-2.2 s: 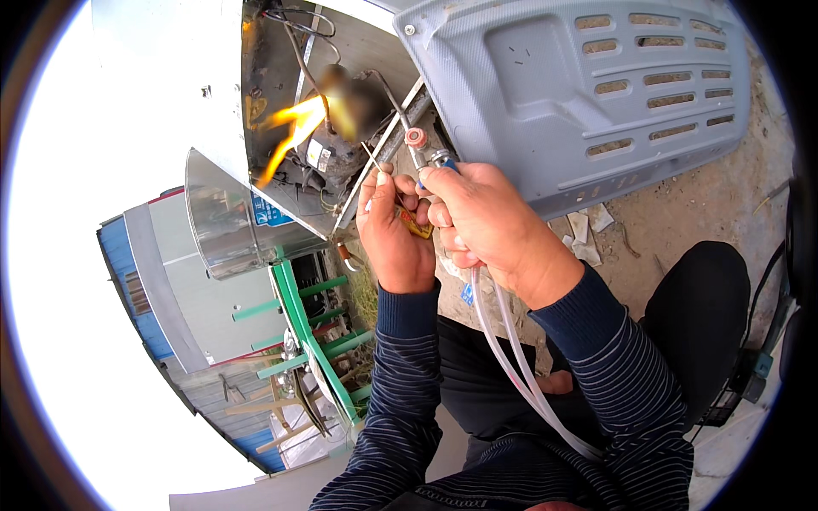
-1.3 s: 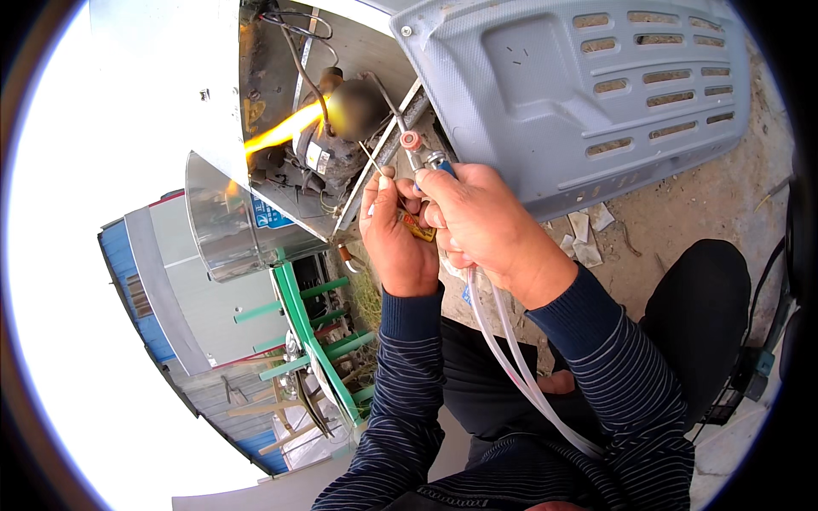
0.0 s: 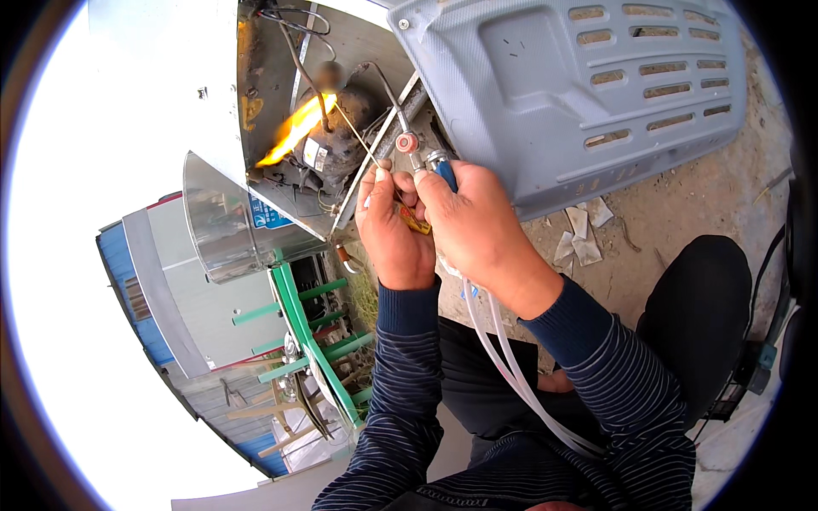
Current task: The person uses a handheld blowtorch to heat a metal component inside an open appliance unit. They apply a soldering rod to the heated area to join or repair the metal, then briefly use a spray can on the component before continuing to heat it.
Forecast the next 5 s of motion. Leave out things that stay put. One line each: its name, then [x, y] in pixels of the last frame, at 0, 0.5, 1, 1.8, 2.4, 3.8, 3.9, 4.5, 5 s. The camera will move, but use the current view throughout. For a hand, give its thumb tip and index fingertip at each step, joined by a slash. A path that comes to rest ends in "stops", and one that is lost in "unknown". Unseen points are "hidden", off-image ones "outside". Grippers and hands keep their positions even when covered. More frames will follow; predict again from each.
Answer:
thin copper soldering rod: [368, 151] [365, 149] [367, 149] [365, 148] [365, 150] [370, 160] [370, 159] [372, 180] [362, 204]
yellow lighter: [414, 220] [410, 217] [412, 221] [406, 215] [406, 216] [413, 234] [414, 232] [421, 251] [368, 284]
left hand: [378, 172]/[387, 161] [376, 170]/[384, 159] [377, 171]/[386, 162] [371, 166]/[382, 156] [372, 166]/[383, 157] [379, 183]/[391, 176] [380, 183]/[393, 177] [387, 207]/[396, 197] [370, 251]/[367, 224]

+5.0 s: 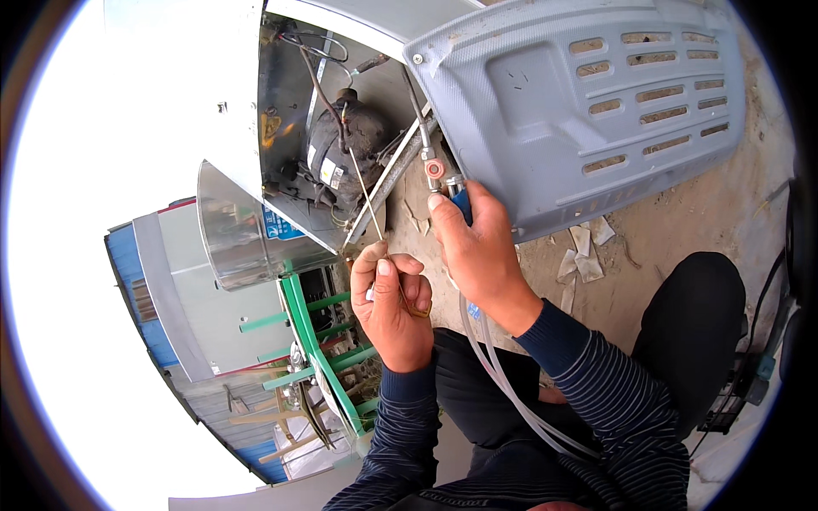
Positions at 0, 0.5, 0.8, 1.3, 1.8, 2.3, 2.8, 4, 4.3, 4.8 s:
gas torch with blue handle and hoses: [437, 181] [422, 171] [421, 187] [297, 198] [346, 195] [350, 182] [337, 188] stops
thin copper soldering rod: [374, 222] [281, 282] [344, 295] [317, 352] [174, 240] [217, 111] [258, 91] hidden hidden hidden
yellow lighter: [379, 296] [321, 328] [346, 327] [307, 381] [160, 289] [197, 147] hidden hidden hidden hidden
left hand: [381, 266]/[379, 241] [299, 343]/[278, 293] [358, 304]/[345, 289] [310, 356]/[318, 352] [166, 258]/[173, 253] [209, 121]/[214, 117] [249, 103]/[253, 100] [265, 98]/[272, 94] stops
right hand: [436, 198]/[443, 215] [417, 187]/[415, 197] [422, 203]/[423, 208] [292, 240]/[324, 250] [333, 227]/[347, 250] [330, 204]/[337, 231] [323, 211]/[318, 238] [323, 208]/[319, 236] stops

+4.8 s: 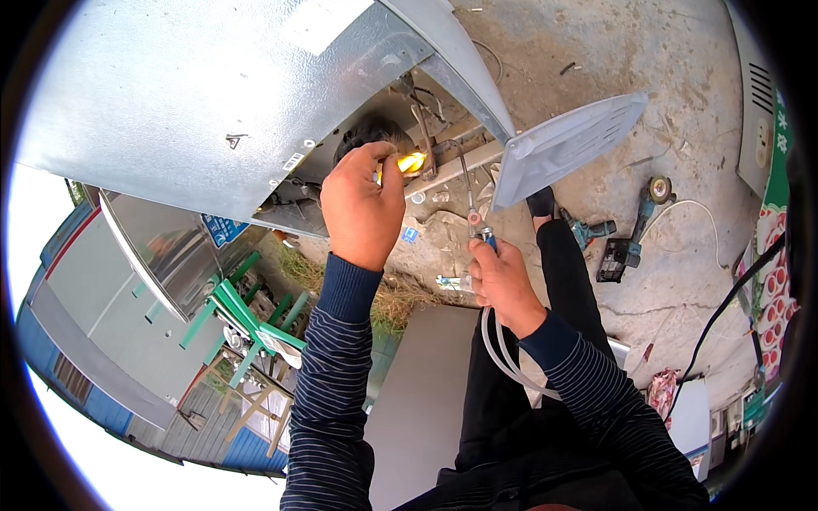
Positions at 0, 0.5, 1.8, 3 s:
gas torch with blue handle and hoses: [476, 226] [498, 239] [657, 323] [652, 315]
thin copper soldering rod: hidden [389, 158] [444, 366] [535, 341]
left hand: [391, 162]/[389, 156] [372, 172]/[367, 162] [446, 384]/[440, 361] [526, 357]/[529, 345]
right hand: [473, 243]/[477, 259] [489, 252]/[485, 261] [651, 343]/[628, 320] [640, 331]/[640, 333]

